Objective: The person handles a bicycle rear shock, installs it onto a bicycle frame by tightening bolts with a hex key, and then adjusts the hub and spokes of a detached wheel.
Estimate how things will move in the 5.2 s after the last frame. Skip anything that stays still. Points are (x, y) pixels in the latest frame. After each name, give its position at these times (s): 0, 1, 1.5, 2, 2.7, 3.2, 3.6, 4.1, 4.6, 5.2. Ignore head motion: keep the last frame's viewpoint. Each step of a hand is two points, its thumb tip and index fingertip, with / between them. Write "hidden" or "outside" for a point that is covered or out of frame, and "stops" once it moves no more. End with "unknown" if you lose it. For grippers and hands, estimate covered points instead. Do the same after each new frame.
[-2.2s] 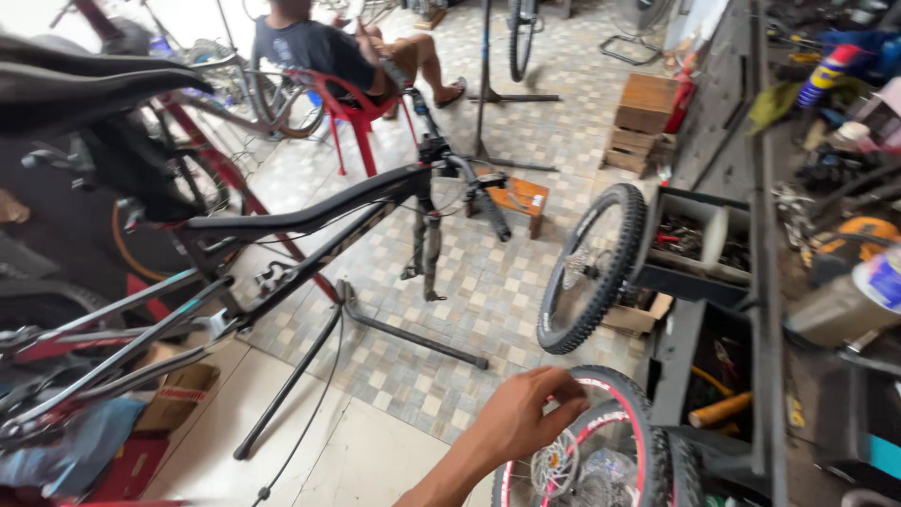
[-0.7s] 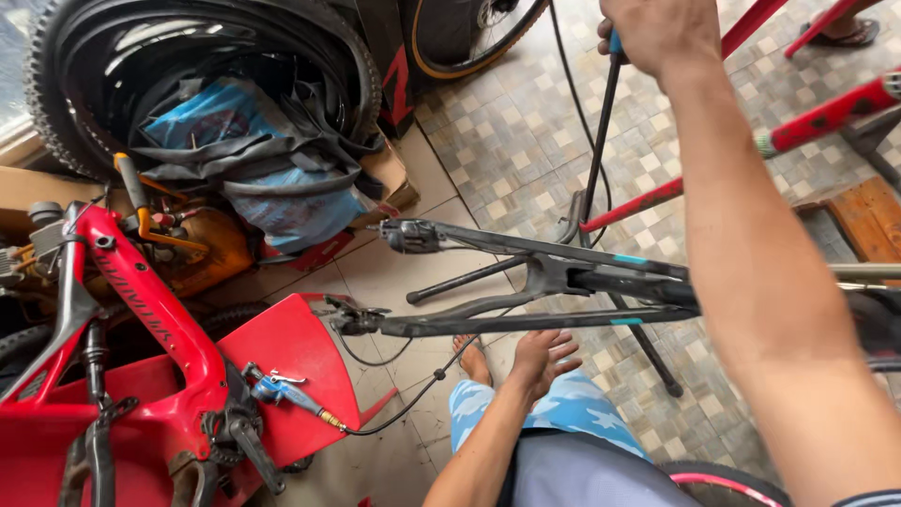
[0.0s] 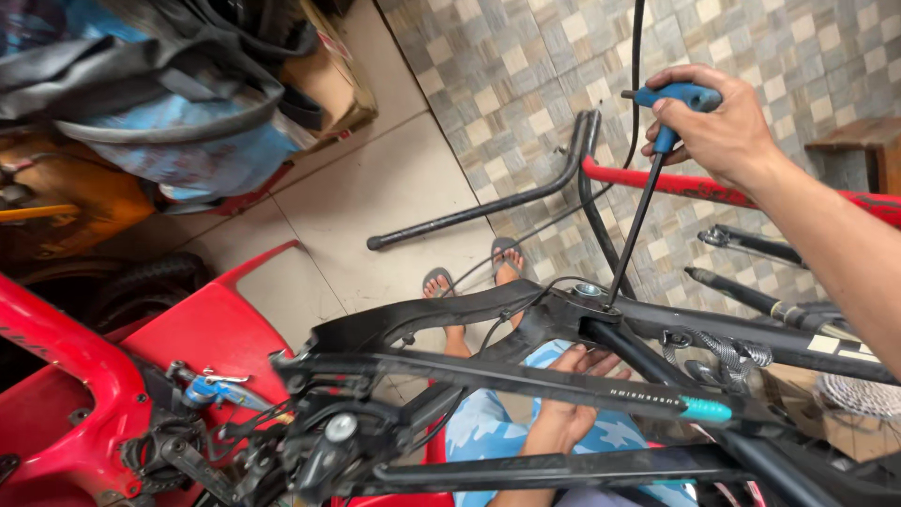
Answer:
blue T-handle hex key: (659, 158) (675, 115) (668, 144) (669, 148) (670, 135) (677, 125) (675, 135) (665, 150) (697, 117) (706, 107)
left hand: (583, 349)/(597, 346) (585, 320)/(599, 327) (585, 318)/(596, 327) (586, 317)/(593, 326) (587, 314)/(594, 323) (586, 315)/(592, 327) (588, 314)/(594, 324) stops
right hand: (660, 101)/(650, 84) (679, 62)/(673, 47) (666, 100)/(663, 84) (674, 104)/(665, 84) (669, 133)/(657, 174) (675, 127)/(660, 169) (675, 131)/(660, 175) (660, 148)/(651, 188) (694, 117)/(676, 164) (707, 100)/(687, 152)

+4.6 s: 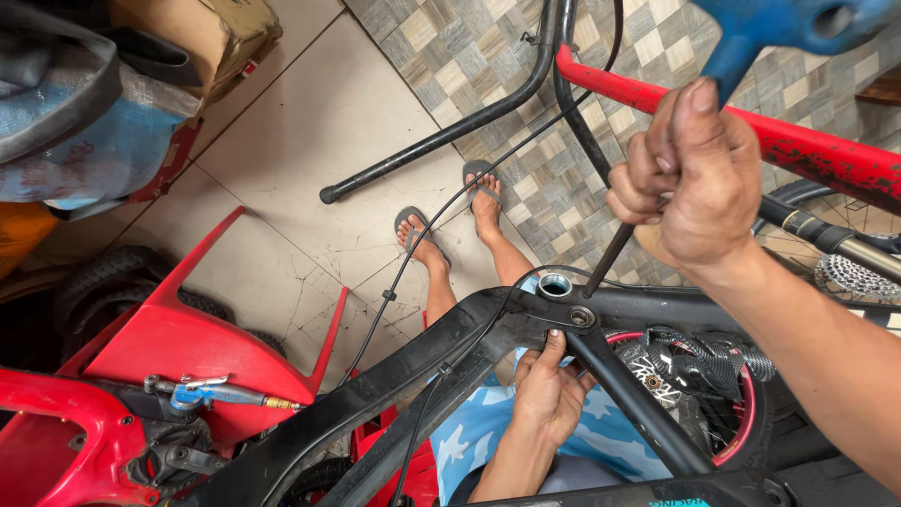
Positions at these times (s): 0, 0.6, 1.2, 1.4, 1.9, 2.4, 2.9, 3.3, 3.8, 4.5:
blue T-handle hex key: (704, 99) (721, 85) (680, 96) (622, 144) (647, 123) (644, 140) (630, 154) (637, 147) (626, 158) (623, 162)
right hand: (698, 108)/(666, 175) (724, 79)/(684, 159) (678, 102)/(653, 167) (634, 132)/(625, 190) (649, 117)/(632, 177) (636, 143)/(626, 199) (634, 140)/(624, 196) (635, 143)/(627, 201) (615, 157)/(614, 211) (611, 167)/(611, 220)

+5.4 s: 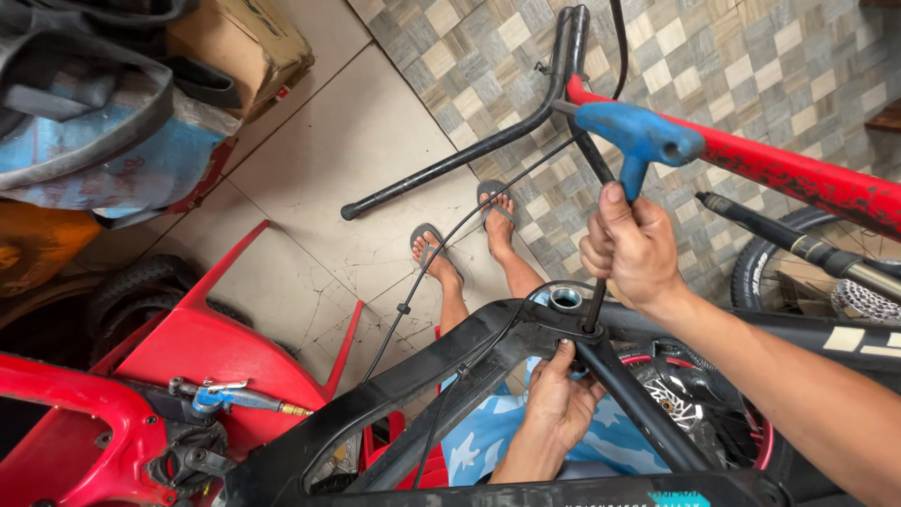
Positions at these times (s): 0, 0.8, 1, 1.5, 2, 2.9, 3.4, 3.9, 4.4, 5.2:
blue T-handle hex key: (629, 186) (610, 180) (600, 179) (571, 192) outside hidden hidden (642, 140) (503, 283) (545, 353)
black rear swingarm with teal decals: (462, 420) (462, 420) (462, 420) (462, 420) (462, 420) (462, 420) (462, 420) (462, 420) (472, 411) (563, 457)
black pivot axle bolt: hidden hidden hidden hidden hidden hidden (583, 362) (579, 351) (580, 357) (566, 344)
left hand: (564, 336)/(583, 336) (450, 443)/(445, 422) (432, 469)/(420, 443) outside/(384, 503) outside (569, 306)/(534, 282) (575, 218)/(545, 223) (564, 197)/(528, 208) (510, 307)/(461, 295) (547, 377)/(495, 368)
right hand: (612, 183)/(612, 227) (597, 175)/(602, 216) (582, 168)/(590, 205) (544, 203)/(572, 196) outside (605, 488)/(600, 464) (581, 381)/(565, 359) (585, 368)/(545, 359) (594, 378)/(540, 363) (576, 357)/(534, 353)

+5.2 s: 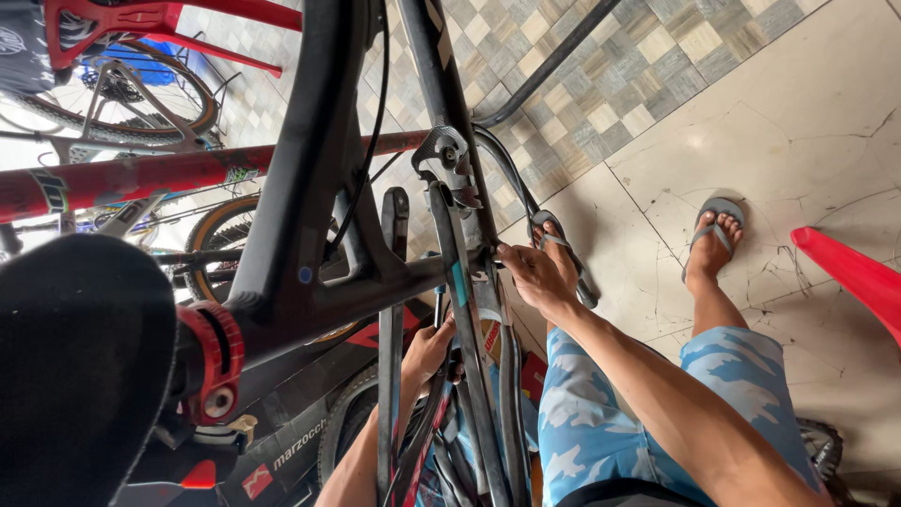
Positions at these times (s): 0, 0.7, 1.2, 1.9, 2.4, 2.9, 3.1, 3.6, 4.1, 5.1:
blue T-handle hex key: (439, 307) (443, 307) (442, 301) (442, 303) (440, 299) (369, 316) (337, 328) (254, 384) (315, 322) (346, 279)
black rear swingarm with teal decals: (448, 345) (453, 366) (455, 361) (457, 363) stops
black pivot axle bolt: (496, 255) (500, 261) (502, 260) (499, 264) (491, 261) (501, 272) (506, 277) (508, 259) hidden hidden
left hand: (454, 311)/(462, 336) (459, 315)/(464, 342) (461, 313)/(465, 338) (460, 315)/(462, 336) (457, 311)/(465, 340) (370, 315)/(391, 329) (331, 325)/(353, 326) (273, 370)/(261, 365) (316, 320)/(318, 314) (342, 277)/(344, 270)
right hand: (504, 250)/(516, 275) (504, 247)/(516, 275) (510, 248)/(516, 273) (498, 248)/(518, 271) (492, 271)/(510, 262) (500, 281)/(514, 268) (510, 285)/(511, 255) (518, 267)/(521, 241) (566, 239)/(559, 230) (529, 243)/(536, 241)

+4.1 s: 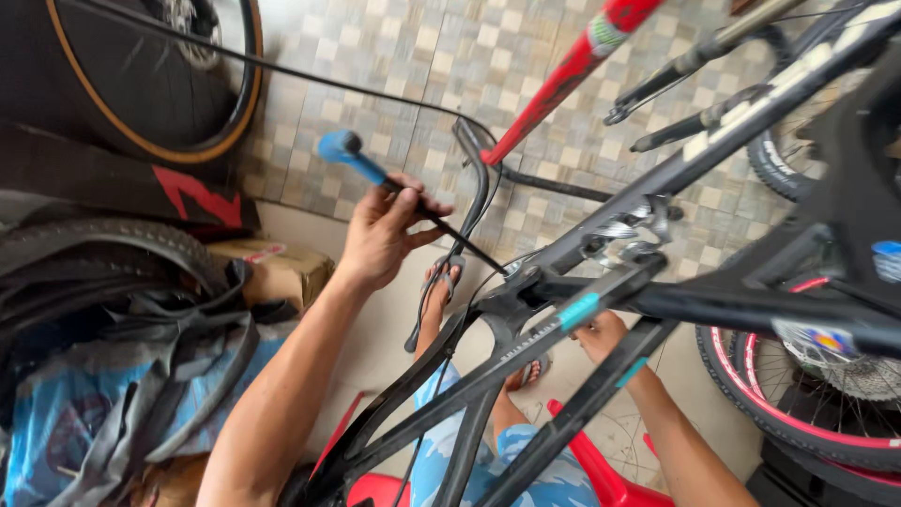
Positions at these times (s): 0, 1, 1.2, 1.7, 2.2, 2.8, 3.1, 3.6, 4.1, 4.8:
blue T-handle hex key: (401, 192) (445, 184) (419, 177) (436, 175) (400, 159) (441, 187) (410, 166) (446, 184) stops
left hand: (409, 192)/(414, 189) (448, 180)/(450, 176) (421, 148)/(420, 177) (445, 150)/(438, 178) (412, 133)/(404, 164) (453, 163)/(445, 190) (420, 140)/(412, 170) (456, 158)/(448, 184) (463, 161)/(455, 188) (461, 164)/(454, 189)
right hand: (574, 327)/(569, 315) (563, 308)/(558, 309) (568, 310)/(556, 319) (561, 303)/(555, 305) (562, 304)/(555, 303) (562, 302)/(556, 302) (560, 302)/(554, 303) (563, 308)/(556, 306) stops

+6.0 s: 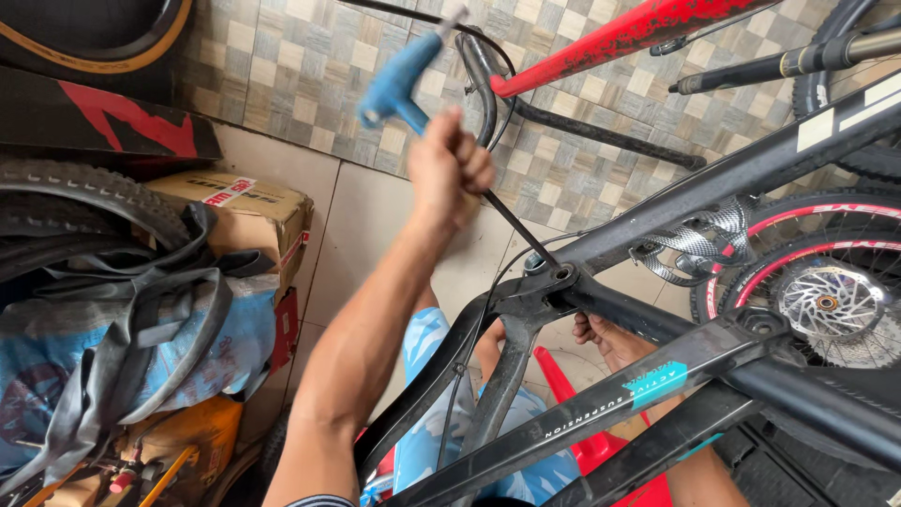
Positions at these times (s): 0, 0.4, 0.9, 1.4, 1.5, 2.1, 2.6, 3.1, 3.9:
blue T-handle hex key: (436, 141) (479, 162) (483, 173) (450, 146) (510, 183) (509, 202) (484, 184) (395, 143) (421, 316)
black rear swingarm with teal decals: (546, 417) (546, 417) (546, 417) (546, 417) (546, 417) (546, 417) (546, 417) (546, 417) (490, 453)
black pivot axle bolt: hidden hidden hidden hidden hidden (594, 322) (594, 328) (581, 320) (562, 338)
left hand: (467, 117)/(456, 155) (498, 128)/(479, 166) (509, 151)/(494, 185) (483, 127)/(469, 166) (525, 162)/(511, 197) (537, 185)/(520, 220) (506, 153)/(494, 190) (426, 136)/(412, 170) (445, 335)/(426, 357)
right hand: (599, 316)/(582, 315) (596, 312)/(579, 314) (596, 319)/(583, 317) (593, 315)/(579, 325) (587, 323)/(578, 328) (597, 337)/(592, 329) (582, 330)/(576, 320) (561, 317)/(563, 315) (546, 336)/(543, 331)

